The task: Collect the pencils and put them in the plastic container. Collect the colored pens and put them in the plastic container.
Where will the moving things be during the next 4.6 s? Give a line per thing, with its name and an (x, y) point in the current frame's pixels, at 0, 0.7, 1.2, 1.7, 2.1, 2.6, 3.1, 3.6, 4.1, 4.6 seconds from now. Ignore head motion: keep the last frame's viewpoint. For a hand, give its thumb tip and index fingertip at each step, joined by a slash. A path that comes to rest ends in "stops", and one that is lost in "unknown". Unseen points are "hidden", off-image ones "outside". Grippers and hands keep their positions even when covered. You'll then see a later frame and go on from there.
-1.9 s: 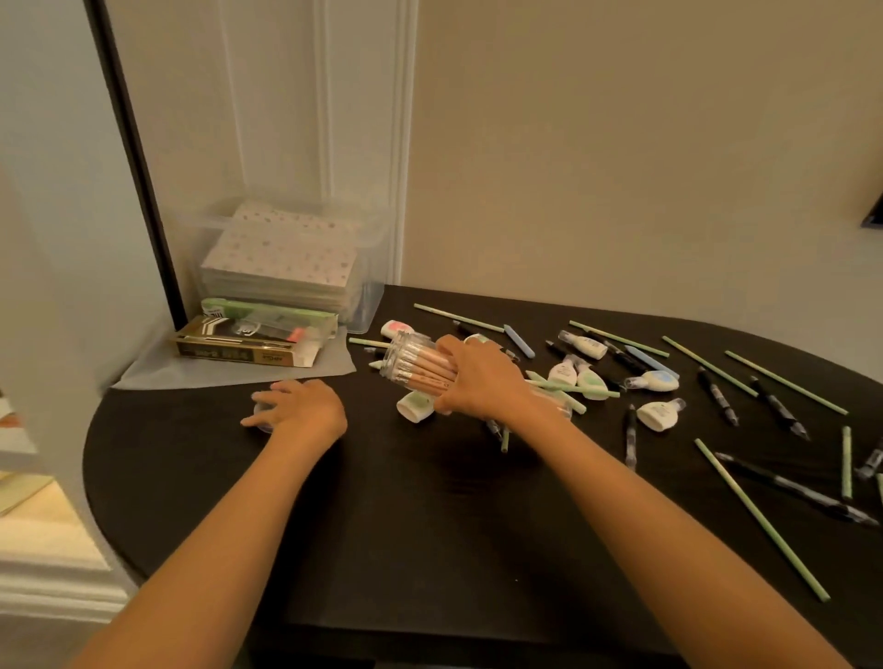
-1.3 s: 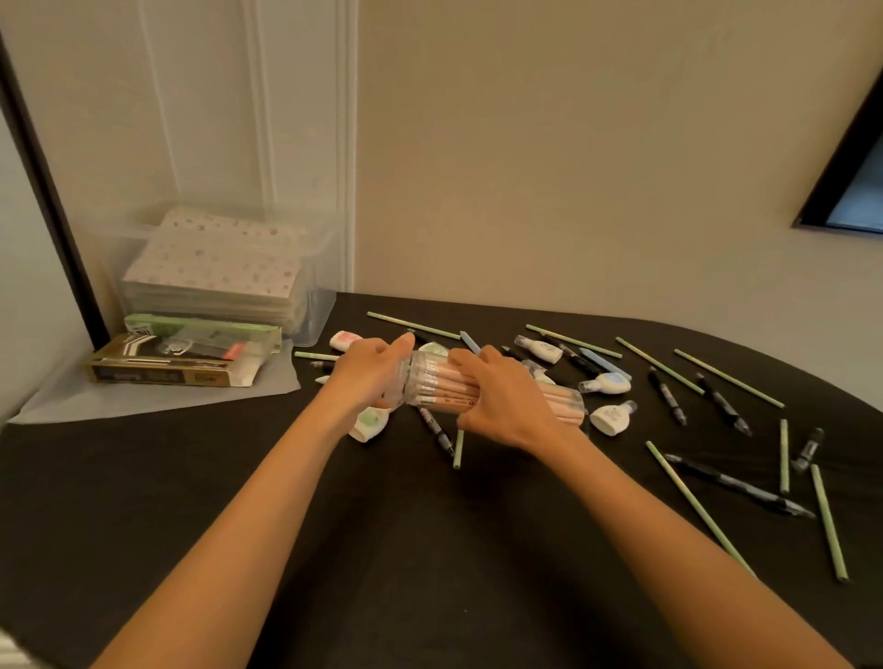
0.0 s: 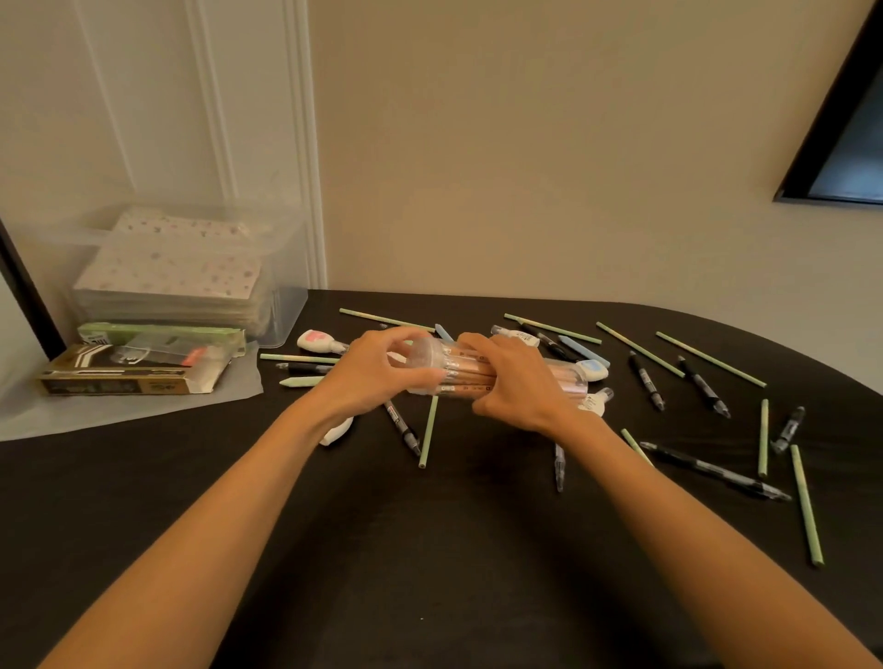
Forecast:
clear tube of wooden pencils: (499, 374) (516, 367) (513, 366) (498, 367) (445, 293) (300, 158) (257, 175) (205, 201) (220, 204) (220, 204)
clear round tube lid: (418, 364) (427, 366) (433, 360) (420, 329) (372, 260) (232, 157) (202, 165) (150, 198) stops
left hand: (443, 371)/(437, 334) (444, 354)/(440, 352) (450, 392)/(458, 327) (447, 345)/(448, 299) (389, 246)/(394, 227) (212, 107)/(238, 131) (229, 234)/(224, 242) (207, 242)/(204, 249) (219, 208)/(210, 196) (216, 344)/(241, 314)
right hand: (465, 400)/(455, 335) (475, 383)/(462, 325) (479, 391)/(464, 324) (467, 388)/(444, 335) (416, 313)/(396, 276) (328, 181)/(329, 163) (284, 187)/(289, 171) (232, 205)/(237, 196) (279, 179)/(283, 163) (333, 262)/(342, 249)

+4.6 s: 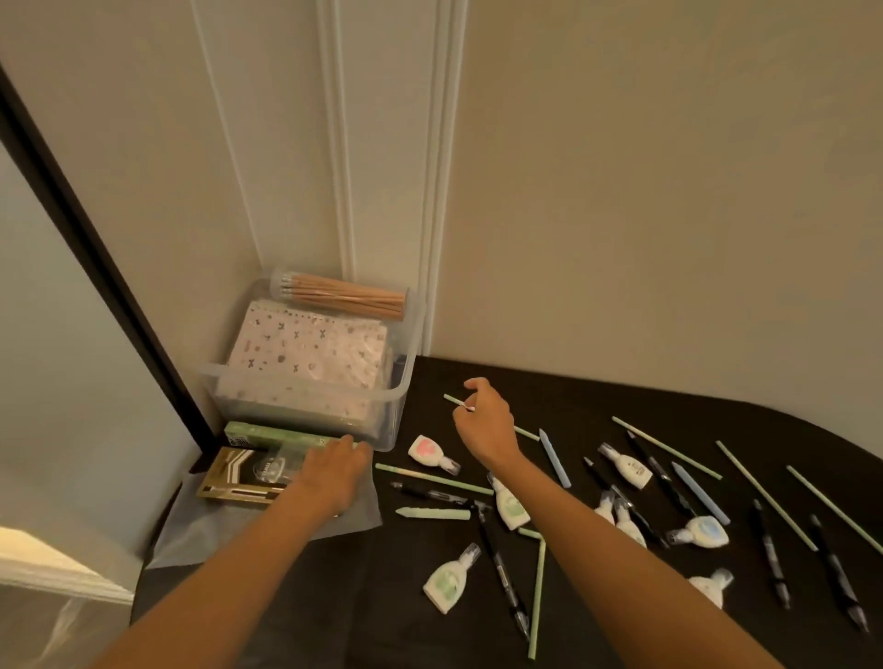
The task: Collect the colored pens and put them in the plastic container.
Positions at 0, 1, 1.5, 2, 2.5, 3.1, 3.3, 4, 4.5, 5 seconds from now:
clear flat plastic pen case: (306, 466) (476, 509) (516, 548) (538, 550) (540, 543) (484, 516) (450, 489) (414, 502) (460, 535) (464, 535)
pastel green pen: (433, 513) (433, 513) (433, 513) (433, 513) (433, 513) (433, 513) (433, 513) (498, 508) (521, 550) (535, 553)
left hand: (345, 484)/(364, 439) (427, 502)/(432, 491) (475, 529)/(471, 508) (551, 549)/(555, 509) (550, 566)/(553, 516) (512, 535)/(488, 484) (477, 510)/(445, 470) (457, 507)/(431, 466) (516, 548)/(513, 492) (519, 552)/(511, 490)
right hand: (457, 409)/(463, 381) (521, 552)/(510, 538) (566, 567)/(576, 530) (557, 541)/(550, 541) (562, 556)/(548, 554) (552, 536)/(534, 527) (491, 530)/(484, 511) (523, 503)/(524, 498) (517, 554)/(507, 530) (527, 541)/(524, 529)

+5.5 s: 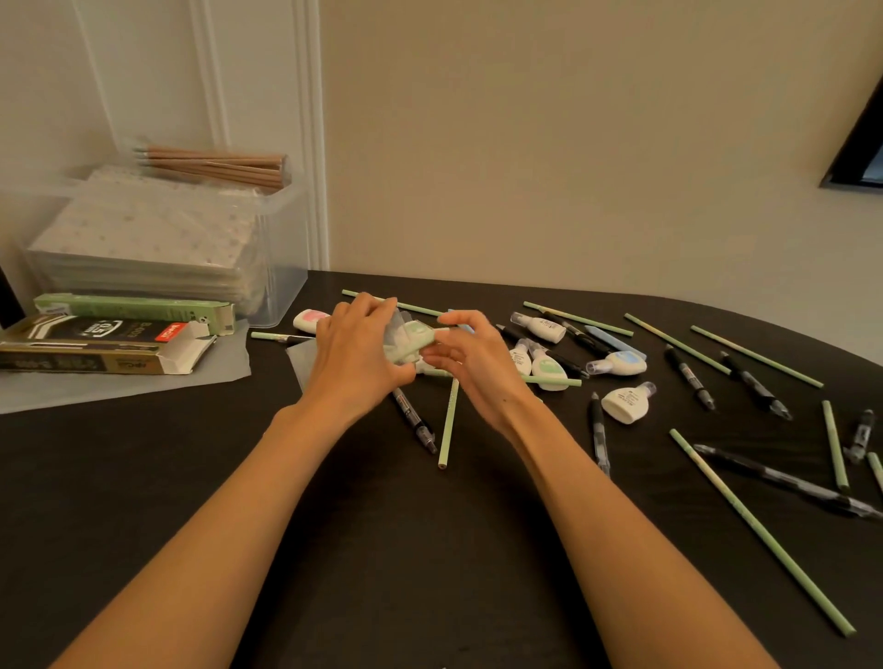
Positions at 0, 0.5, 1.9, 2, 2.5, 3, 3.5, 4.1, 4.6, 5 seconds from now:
clear flat plastic pen case: (352, 353) (371, 359) (385, 378) (384, 379) (386, 376) (402, 367) (400, 342) (416, 341) (437, 371) (452, 382)
pastel green pen: (503, 384) (503, 384) (491, 354) (485, 359) (463, 366) (458, 371) hidden hidden hidden hidden
pastel blue pen: (463, 324) (463, 324) (463, 324) (463, 324) (463, 324) (463, 324) (463, 324) (511, 314) (535, 341) (514, 361)
left hand: (417, 356)/(394, 286) (434, 362)/(416, 290) (454, 386)/(440, 325) (453, 384)/(437, 321) (456, 383)/(437, 317) (468, 375)/(453, 307) (452, 337)/(426, 289) (469, 344)/(457, 291) (499, 377)/(481, 316) (518, 388)/(499, 328)
right hand: (435, 332)/(434, 320) (488, 327)/(464, 334) (485, 346)/(476, 343) (487, 347)/(477, 343) (486, 342)/(473, 341) (459, 364)/(449, 358) (493, 330)/(489, 332) (485, 332)/(496, 315) (527, 337)/(530, 330) (536, 349)/(509, 355)

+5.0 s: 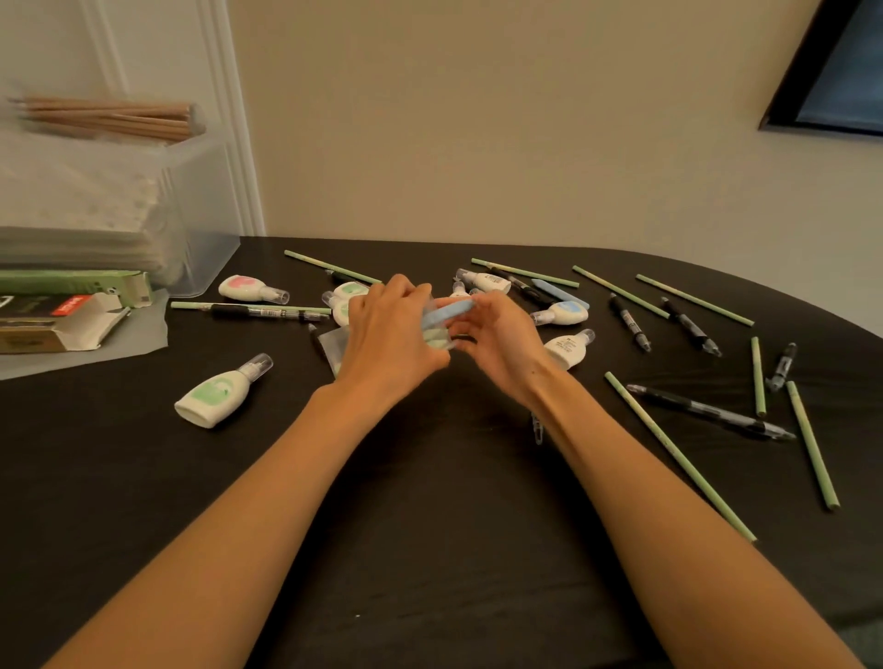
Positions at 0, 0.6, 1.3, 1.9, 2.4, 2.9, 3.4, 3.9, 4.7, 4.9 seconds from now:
clear flat plastic pen case: (382, 339) (428, 309) (464, 273) (472, 314) (476, 335) (457, 344) (446, 340) (459, 347) stops
pastel blue pen: (444, 313) (472, 282) hidden hidden hidden (451, 313) (435, 324) (449, 349) stops
pastel blue pen: (559, 294) (559, 294) (557, 293) (518, 248) (501, 265) (441, 305) (424, 317) (434, 349) (435, 357) (434, 358)
left hand: (449, 340)/(430, 281) (499, 307)/(467, 248) (517, 274)/(495, 237) (522, 296)/(483, 257) (529, 317)/(493, 291) (507, 325)/(435, 246) (481, 324)/(426, 246) (452, 308)/(445, 285) (454, 311)/(438, 286) (451, 312)/(436, 273)
right hand: (467, 300)/(437, 307) (515, 282)/(483, 281) (560, 292)/(566, 288) (528, 235)/(521, 236) (502, 272)/(500, 267) (465, 269)/(454, 273) (479, 290)/(456, 283) (490, 294)/(466, 296) (474, 285)/(461, 279) (475, 286)/(458, 283)

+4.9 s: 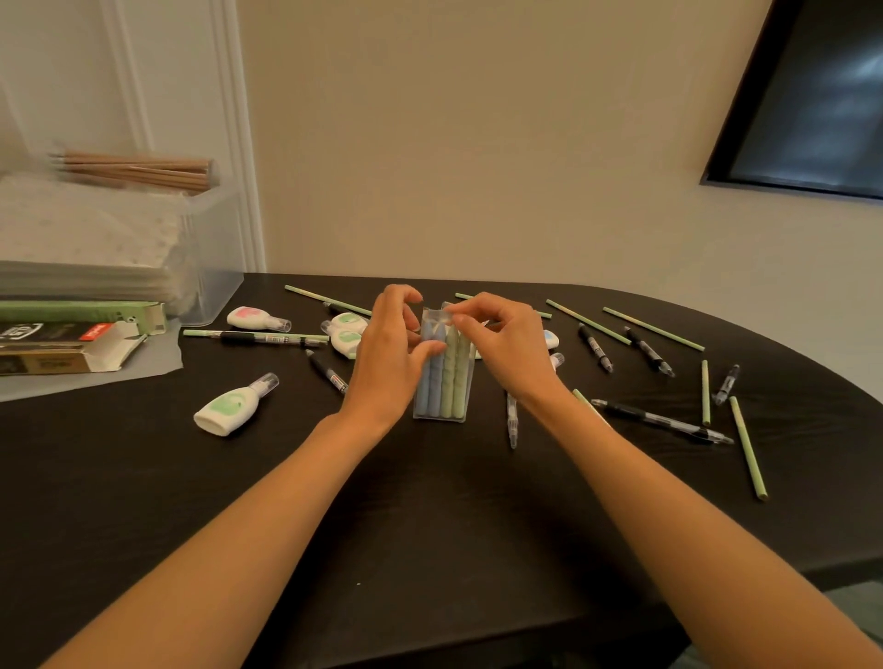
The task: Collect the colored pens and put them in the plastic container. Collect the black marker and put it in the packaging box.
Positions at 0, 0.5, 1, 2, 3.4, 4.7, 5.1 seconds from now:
clear flat plastic pen case: (444, 367) (442, 366) (423, 305) (138, 190) (141, 244) stops
pastel green pen: (461, 372) (460, 377) (437, 325) (154, 239) (140, 252) stops
pastel green pen: (448, 371) (446, 370) (423, 312) (139, 199) (141, 246) stops
pastel blue pen: (436, 371) (433, 369) (416, 299) (135, 179) hidden (143, 237) (143, 237)
pastel blue pen: (424, 374) (421, 372) (409, 295) (136, 171) hidden (144, 232) (144, 232)
black and gold cardboard pen box: (52, 348) (52, 348) (52, 348) (52, 348) (14, 344) (280, 293) (275, 315)
left hand: (438, 335)/(425, 302) (437, 330)/(428, 322) (410, 267)/(401, 265) (112, 179)/(117, 203) (94, 344)/(62, 309) (360, 339)/(384, 254) (364, 366)/(366, 279)
right hand: (457, 313)/(443, 311) (459, 325)/(447, 309) (453, 278)/(445, 269) (171, 189)/(180, 186) (205, 314)/(193, 331) (374, 310)/(357, 298) (367, 313)/(346, 304)

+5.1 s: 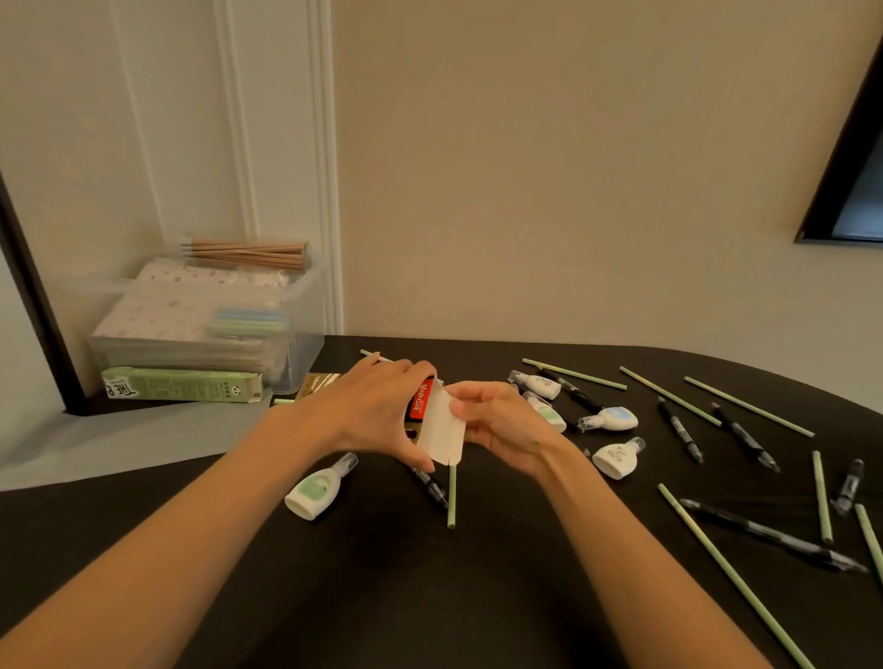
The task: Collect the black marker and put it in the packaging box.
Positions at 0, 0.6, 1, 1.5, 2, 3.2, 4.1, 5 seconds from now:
black and gold cardboard pen box: (362, 404) (335, 416) (344, 408) (364, 419) (377, 419) (425, 450) (443, 454) (328, 392)
black gel pen: (428, 483) (419, 466) (469, 425) (466, 393) (455, 416) hidden hidden hidden
black gel pen: (589, 484) (589, 484) (589, 484) (589, 484) (589, 484) (580, 496) (522, 445) hidden
left hand: (443, 461)/(444, 368) (403, 424)/(383, 345) (409, 416)/(391, 341) (424, 435)/(411, 353) (441, 442)/(438, 362) (497, 455)/(484, 371) (521, 471)/(517, 381) (406, 377)/(370, 330)
right hand: (444, 401)/(425, 392) (428, 465)/(439, 457) (516, 390)/(512, 389) (521, 379)/(517, 371) (466, 421)/(467, 413) (567, 469)/(579, 497) (500, 456)/(491, 451) (463, 399)/(451, 392)

